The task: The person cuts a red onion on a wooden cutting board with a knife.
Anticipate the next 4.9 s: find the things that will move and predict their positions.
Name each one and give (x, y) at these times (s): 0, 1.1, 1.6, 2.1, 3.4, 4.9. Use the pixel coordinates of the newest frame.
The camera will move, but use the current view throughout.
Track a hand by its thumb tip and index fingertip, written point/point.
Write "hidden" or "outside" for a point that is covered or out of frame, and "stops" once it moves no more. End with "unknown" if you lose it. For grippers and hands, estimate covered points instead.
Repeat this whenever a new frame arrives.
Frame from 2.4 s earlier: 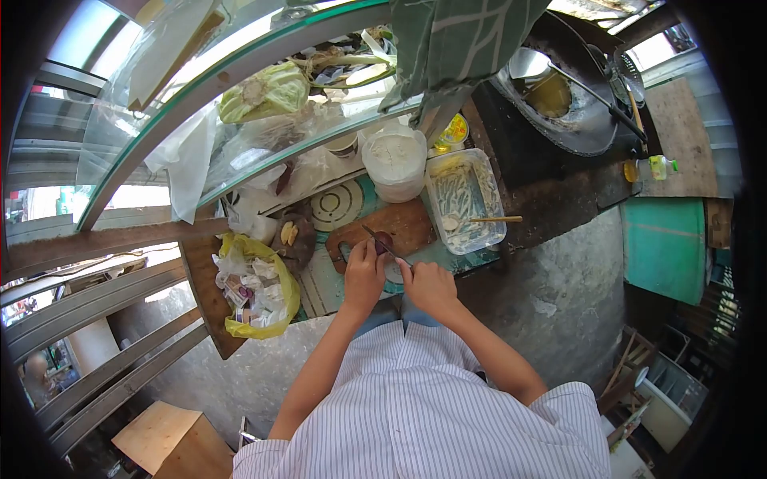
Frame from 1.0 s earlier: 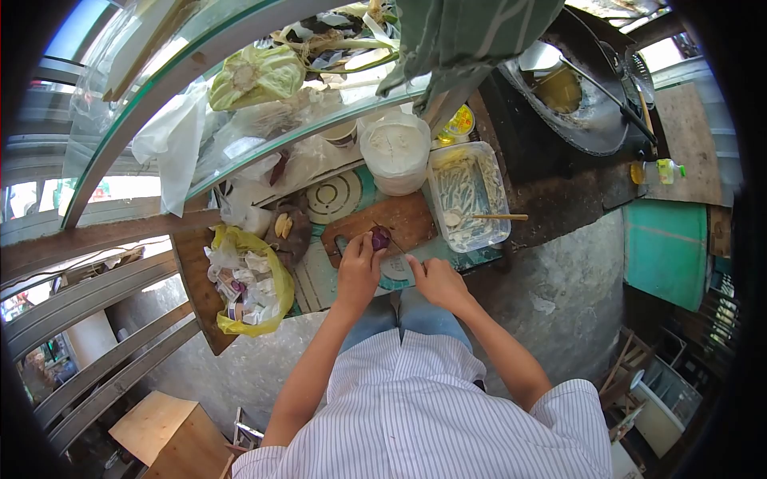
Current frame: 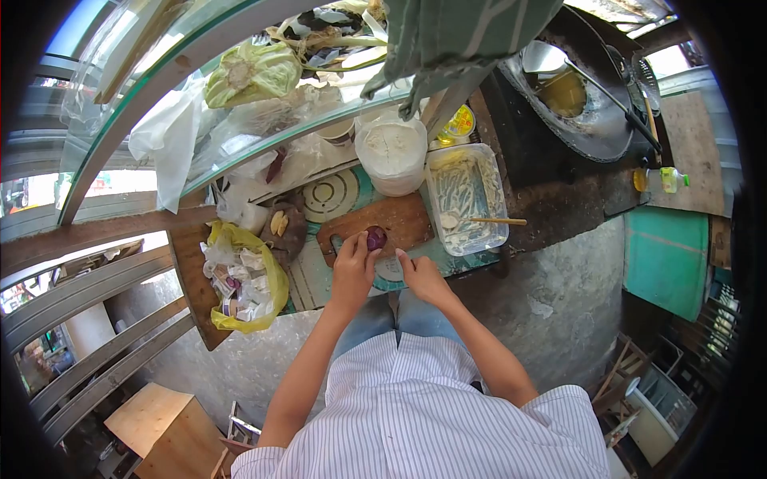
right hand: (399, 251)/(409, 280) (401, 256)/(411, 281) (415, 254)/(424, 288) (412, 254)/(421, 287) (399, 252)/(422, 272) (409, 259)/(423, 287)

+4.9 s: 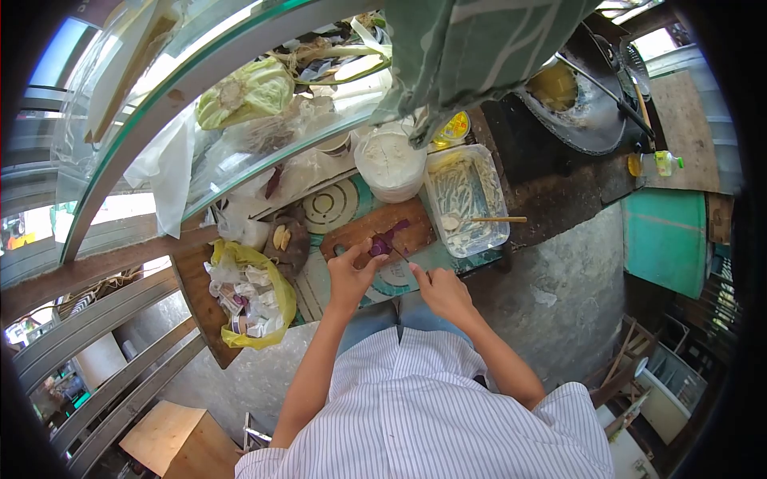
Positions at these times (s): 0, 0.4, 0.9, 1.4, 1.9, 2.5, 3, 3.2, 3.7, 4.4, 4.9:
right hand: (414, 265)/(430, 291) (408, 262)/(424, 288) (408, 257)/(423, 284) (420, 266)/(433, 291) (413, 276)/(431, 293) (404, 262)/(420, 287) (406, 261)/(422, 288) (406, 262)/(416, 289) (413, 261)/(424, 294) (406, 269)/(414, 292) (404, 258)/(416, 287)

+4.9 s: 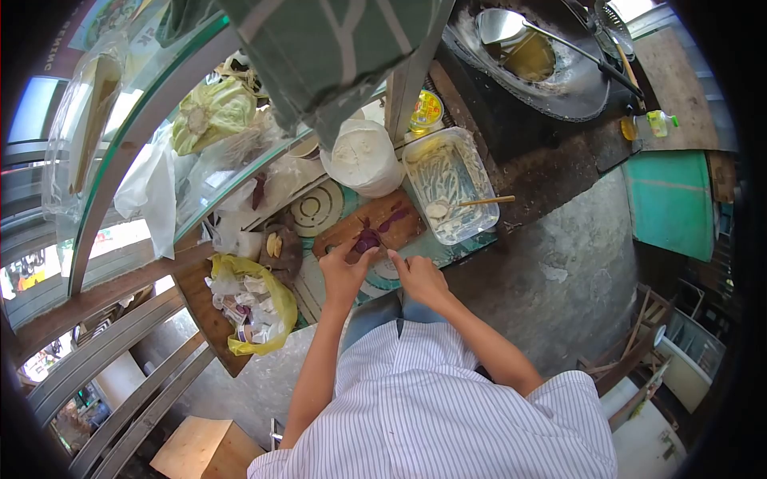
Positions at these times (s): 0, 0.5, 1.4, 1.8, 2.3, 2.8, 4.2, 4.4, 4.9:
right hand: (391, 252)/(409, 280) (388, 248)/(406, 276) (398, 257)/(410, 283) (402, 257)/(415, 278) (396, 273)/(416, 293) (384, 263)/(409, 280) (396, 259)/(414, 284) stops

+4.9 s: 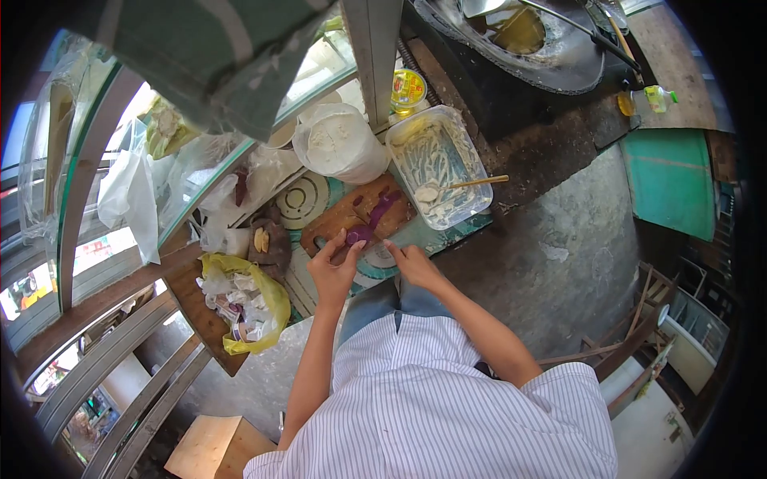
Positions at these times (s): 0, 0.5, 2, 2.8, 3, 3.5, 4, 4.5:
kitchen knife: (378, 237) (373, 249) (375, 244) (375, 253) (372, 255) (368, 248) (373, 244) (382, 249)
right hand: (386, 242)/(404, 268) (390, 264)/(409, 281) (391, 256)/(412, 277) (392, 268)/(411, 289) (387, 271)/(407, 292) (381, 258)/(400, 282) (385, 254)/(401, 279) (392, 255)/(404, 282)

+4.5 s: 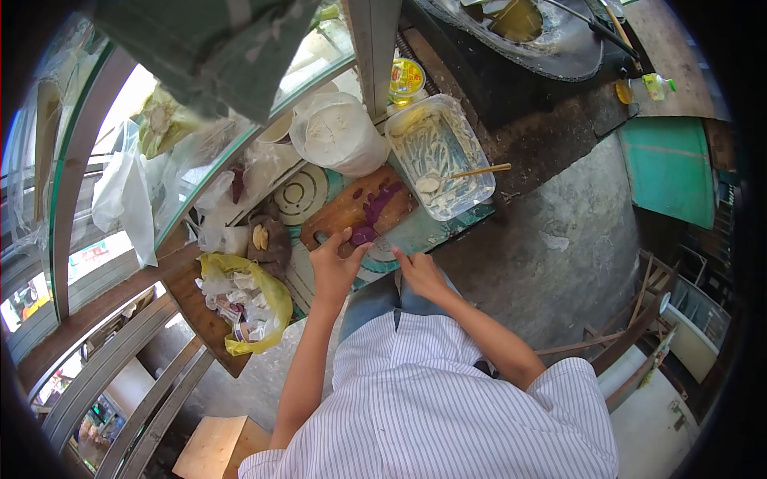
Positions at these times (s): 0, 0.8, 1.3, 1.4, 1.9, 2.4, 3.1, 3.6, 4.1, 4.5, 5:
kitchen knife: (383, 242) (374, 242) (379, 237) (379, 236) (377, 250) (368, 245) (373, 255) (364, 255) (367, 259) (364, 255) (366, 248)
left hand: (366, 243)/(348, 234) (366, 245)/(348, 246) (367, 240)/(348, 235) (366, 242)/(348, 236) (365, 249)/(349, 235) (365, 251)/(355, 241) (358, 253)/(341, 246) (361, 262)/(347, 245) (349, 258)/(336, 244) (357, 262)/(343, 245) (358, 256)/(343, 241)
right hand: (394, 248)/(408, 275) (384, 246)/(400, 269) (386, 243)/(401, 266) (388, 240)/(405, 263) (395, 265)/(411, 282) (382, 259)/(407, 269) (391, 267)/(414, 284) (381, 266)/(403, 282) (384, 272)/(405, 285) (377, 267)/(401, 279) (376, 256)/(399, 273)

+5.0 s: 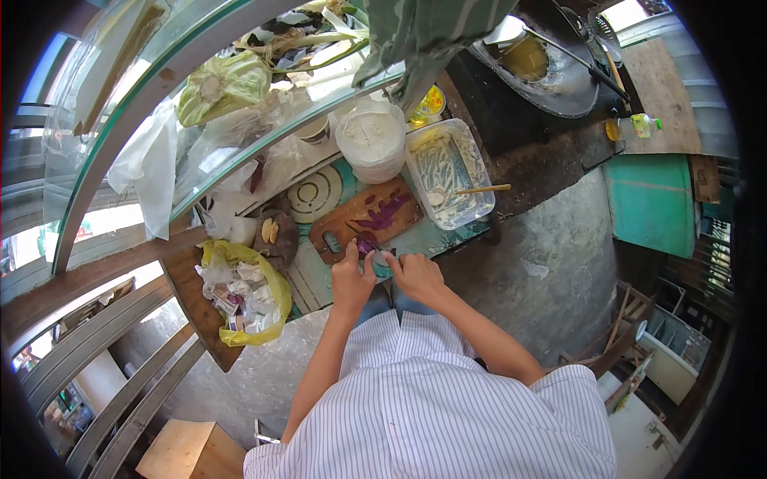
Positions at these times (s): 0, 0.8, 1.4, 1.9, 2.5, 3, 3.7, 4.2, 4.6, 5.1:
kitchen knife: (376, 249) (386, 246) (383, 229) (384, 246) (368, 259) (362, 257) (358, 252) (368, 244) (376, 240) (372, 249)
right hand: (387, 256)/(404, 275) (400, 254)/(418, 276) (395, 232)/(409, 262) (398, 252)/(416, 272) (386, 274)/(404, 282) (380, 270)/(399, 282) (378, 264)/(398, 279) (380, 253)/(397, 272) (386, 243)/(398, 267) (388, 260)/(404, 278)

